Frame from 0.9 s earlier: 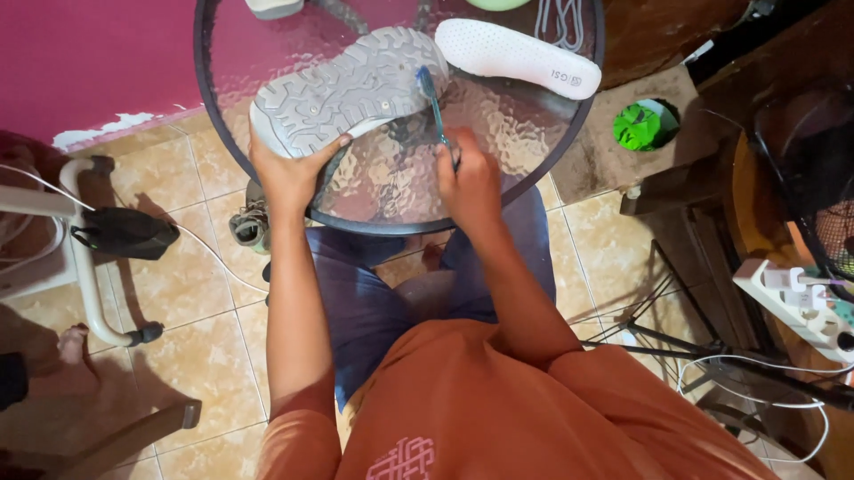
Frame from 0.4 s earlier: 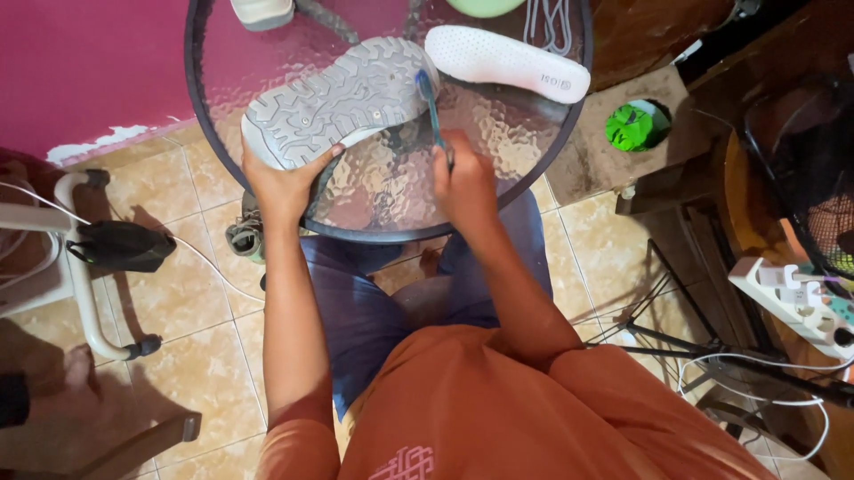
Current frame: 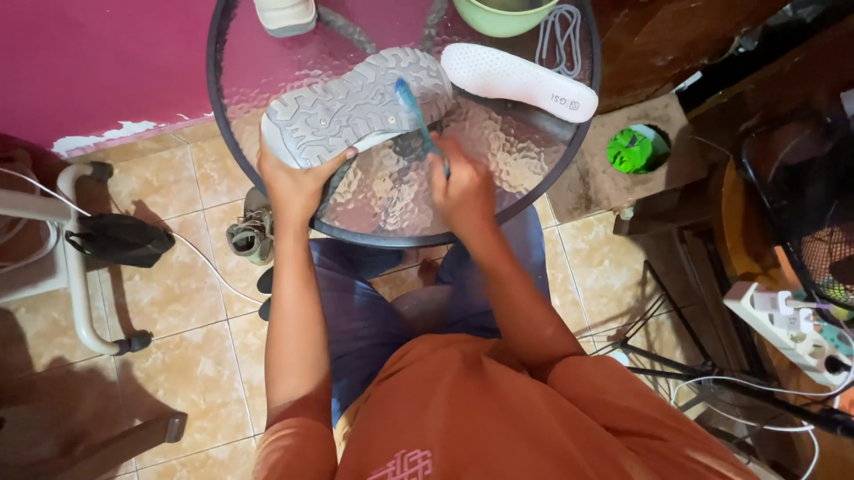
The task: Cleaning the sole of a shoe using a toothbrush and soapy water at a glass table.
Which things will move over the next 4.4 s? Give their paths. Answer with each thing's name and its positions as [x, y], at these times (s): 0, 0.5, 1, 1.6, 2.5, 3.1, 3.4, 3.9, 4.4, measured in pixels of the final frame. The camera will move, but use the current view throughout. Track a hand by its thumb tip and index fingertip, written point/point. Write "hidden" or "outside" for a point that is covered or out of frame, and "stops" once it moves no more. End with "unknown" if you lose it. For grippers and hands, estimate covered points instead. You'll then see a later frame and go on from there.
blue toothbrush: [420, 124] [428, 117] [420, 102] [397, 95] [408, 103] [389, 104] [407, 127] [399, 121] [393, 108]
right hand: [434, 157]/[433, 142] [440, 153]/[438, 135] [430, 138]/[428, 119] [423, 125]/[416, 110] [432, 134]/[421, 114] [408, 133]/[404, 112] [436, 155]/[427, 134] [426, 154]/[417, 134] [413, 142]/[407, 121]

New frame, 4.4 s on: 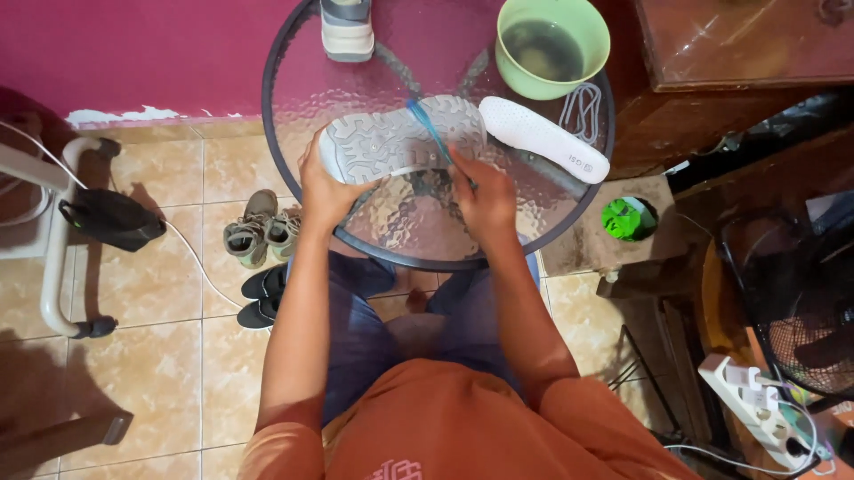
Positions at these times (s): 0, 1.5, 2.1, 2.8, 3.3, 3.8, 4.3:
blue toothbrush: [438, 139] [406, 137] [393, 138] [394, 149] [376, 157] [357, 157] [354, 148]
right hand: [449, 172]/[448, 153] [417, 164]/[415, 146] [410, 165]/[408, 143] [409, 178]/[405, 157] [397, 185]/[386, 167] [382, 180]/[367, 163] [384, 172]/[367, 156]

